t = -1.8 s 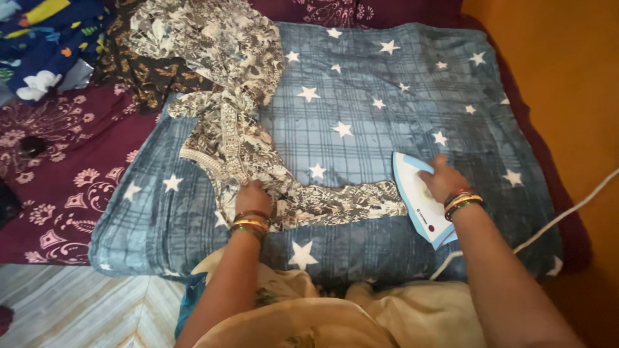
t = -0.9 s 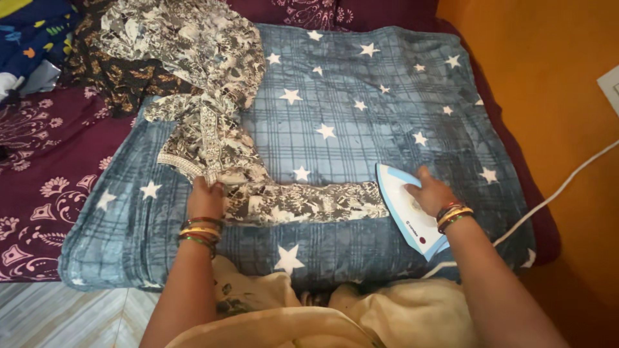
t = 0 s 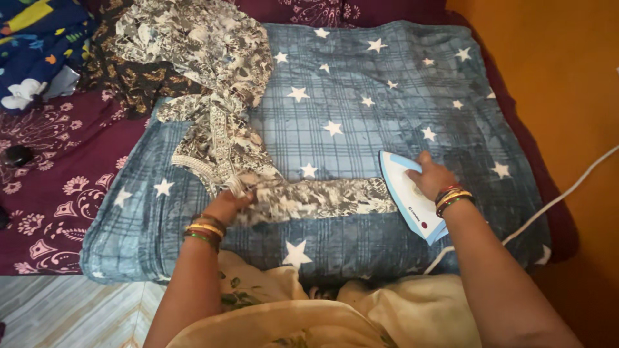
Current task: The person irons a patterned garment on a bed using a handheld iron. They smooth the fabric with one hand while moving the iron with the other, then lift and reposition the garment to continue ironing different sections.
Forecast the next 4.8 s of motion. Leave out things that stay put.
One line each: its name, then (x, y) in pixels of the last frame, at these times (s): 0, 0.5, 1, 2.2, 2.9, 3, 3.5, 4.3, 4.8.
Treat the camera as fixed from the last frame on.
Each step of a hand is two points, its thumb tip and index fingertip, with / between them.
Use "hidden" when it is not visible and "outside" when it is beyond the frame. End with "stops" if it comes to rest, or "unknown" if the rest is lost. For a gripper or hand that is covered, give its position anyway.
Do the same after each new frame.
white and blue iron: (411, 197) (412, 196) (413, 202) (401, 191) (398, 202) (395, 202) (358, 203) (389, 206) (371, 202)
left hand: (252, 197)/(242, 212) (255, 203)/(241, 201) (243, 206)/(230, 201) (301, 208)/(298, 184) (294, 232)/(284, 177) (289, 233)/(278, 176) (272, 214)/(268, 180) (277, 219)/(281, 218) (299, 224)/(302, 224)
right hand: (408, 172)/(419, 161) (407, 170)/(419, 162) (408, 184)/(420, 168) (399, 171)/(411, 159) (398, 195)/(402, 181) (395, 195)/(402, 183) (356, 199)/(357, 185) (386, 201)/(392, 184) (369, 197)/(370, 179)

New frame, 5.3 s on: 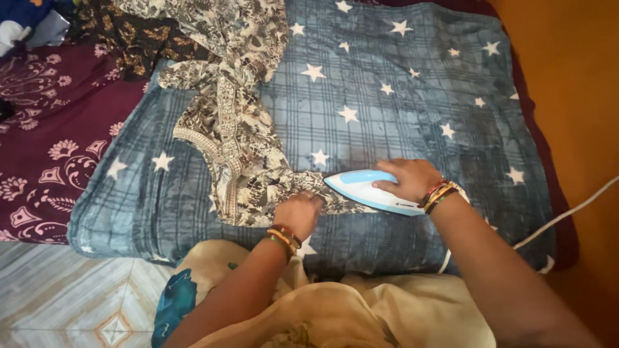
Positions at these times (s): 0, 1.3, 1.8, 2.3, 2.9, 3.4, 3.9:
white and blue iron: (373, 191) (379, 206) (337, 213) (306, 221) (349, 218) (308, 222) (329, 209)
left hand: (315, 212)/(315, 209) (270, 214)/(275, 212) (261, 219)/(258, 221) (250, 209)/(248, 209) (246, 210)/(245, 211) (239, 208)/(238, 209) (293, 165)/(301, 158)
right hand: (376, 188)/(377, 172) (380, 206)/(377, 184) (342, 217)/(338, 199) (309, 225)/(308, 208) (356, 221)/(354, 203) (313, 228)/(311, 211) (339, 212)/(336, 194)

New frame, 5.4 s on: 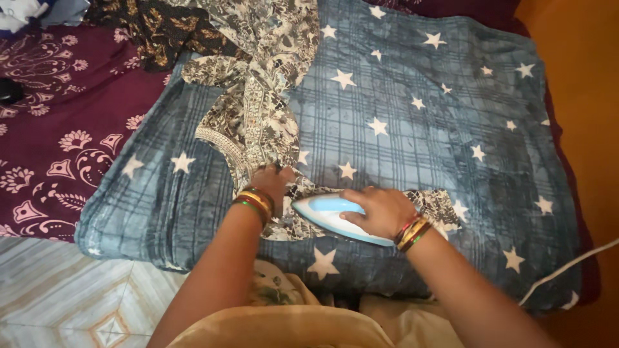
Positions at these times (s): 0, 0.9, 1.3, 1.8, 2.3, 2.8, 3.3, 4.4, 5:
white and blue iron: (340, 217) (366, 219) (360, 203) (347, 197) (350, 196) (345, 195) (350, 200) (425, 214) (352, 204)
left hand: (279, 196)/(286, 179) (305, 221)/(305, 175) (299, 225)/(293, 170) (294, 225)/(293, 174) (292, 204)/(295, 176) (287, 187)/(297, 174) (283, 183)/(296, 174) (305, 178)/(308, 175) (298, 174)/(300, 171)
right hand: (343, 218)/(343, 199) (373, 218)/(371, 196) (365, 202)/(363, 181) (365, 190)/(357, 180) (366, 191)/(359, 176) (363, 187)/(356, 178) (364, 189)/(361, 184) (443, 207)/(443, 196) (370, 197)/(363, 189)

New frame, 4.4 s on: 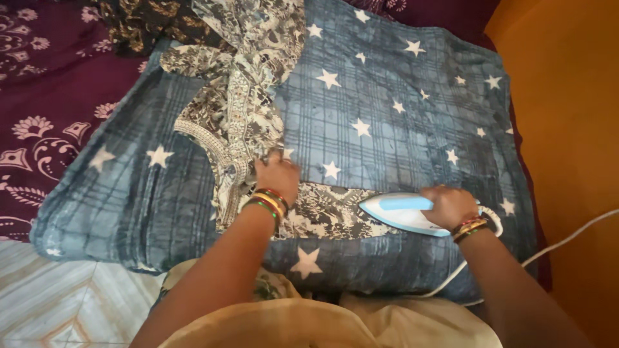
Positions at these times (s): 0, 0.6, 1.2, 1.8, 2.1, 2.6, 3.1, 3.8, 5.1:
white and blue iron: (406, 212) (338, 202) (384, 227) (319, 236) (331, 238) (285, 240) (272, 249) (265, 234) (283, 226)
beige patterned garment: (246, 104) (252, 105) (252, 111) (250, 114) (253, 113) (250, 112) (243, 117) (238, 111) (235, 111)
left hand: (291, 175)/(294, 172) (284, 171)/(286, 168) (257, 204)/(248, 200) (231, 220)/(217, 211) (228, 221)/(214, 217) (215, 217)/(201, 212) (235, 194)/(210, 191) (222, 171)/(208, 166) (210, 171)/(206, 170)
right hand: (424, 205)/(423, 195) (356, 194)/(349, 186) (400, 219)/(391, 209) (339, 228)/(329, 218) (347, 229)/(341, 224) (296, 235)/(295, 222) (280, 255)/(282, 232) (262, 227)/(282, 213) (279, 216)/(299, 200)

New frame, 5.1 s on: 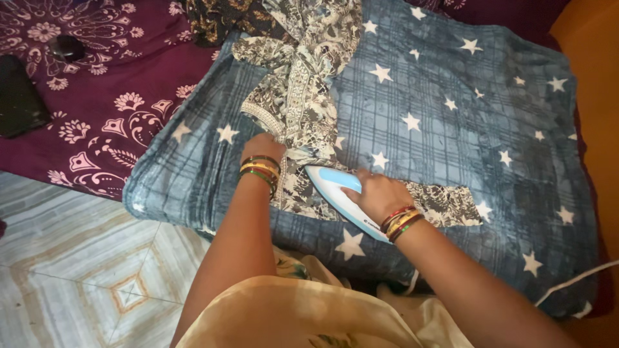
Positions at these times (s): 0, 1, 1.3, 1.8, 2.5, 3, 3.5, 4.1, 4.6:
white and blue iron: (345, 199) (421, 210) (421, 202) (379, 179) (424, 216) (457, 205) (388, 203) (461, 188) (465, 214)
beige patterned garment: (307, 93) (312, 94) (314, 90) (318, 89) (317, 96) (320, 93) (313, 96) (325, 90) (324, 89)
left hand: (279, 146)/(274, 145) (343, 168)/(344, 163) (343, 156)/(339, 151) (347, 143)/(344, 142) (356, 200)/(359, 175) (352, 203)/(357, 169) (335, 165)/(340, 157) (357, 202)/(361, 174) (349, 206)/(353, 171)
right hand: (344, 189)/(362, 177) (426, 210)/(432, 192) (431, 202)/(436, 187) (403, 172)/(392, 167) (452, 210)/(434, 200) (479, 197)/(471, 187) (412, 195)/(396, 188) (486, 179)/(478, 172) (488, 212)/(474, 201)

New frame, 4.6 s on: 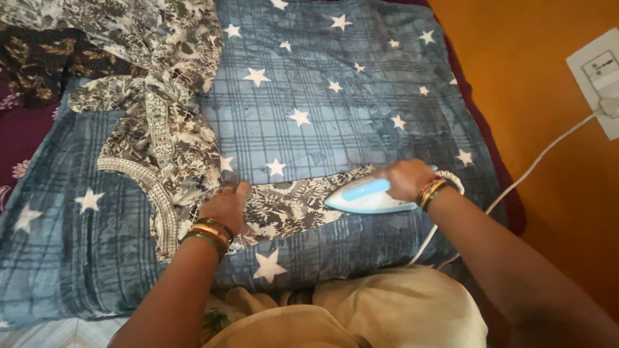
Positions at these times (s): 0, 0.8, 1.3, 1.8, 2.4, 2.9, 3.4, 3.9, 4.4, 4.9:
white and blue iron: (372, 194) (390, 183) (405, 196) (376, 177) (460, 143) (463, 155) stops
beige patterned garment: (172, 122) (177, 123) (175, 120) (171, 119) (172, 117) (174, 114) (188, 117) (190, 119) (140, 154) (157, 123)
left hand: (250, 232)/(244, 194) (247, 196)/(237, 195) (243, 195)/(232, 194) (246, 198)/(230, 187) (247, 201)/(235, 185) (236, 247)/(231, 218) (213, 226)/(217, 220) (148, 223)/(152, 208) outside (213, 106)/(208, 106)
right hand: (388, 187)/(375, 180) (406, 174)/(399, 161) (421, 187)/(415, 179) (389, 164)/(389, 158) (461, 154)/(470, 143) (447, 177)/(477, 173) (396, 196)/(387, 179) (381, 189)/(379, 188) (350, 244)/(347, 243) (380, 203)/(376, 205)

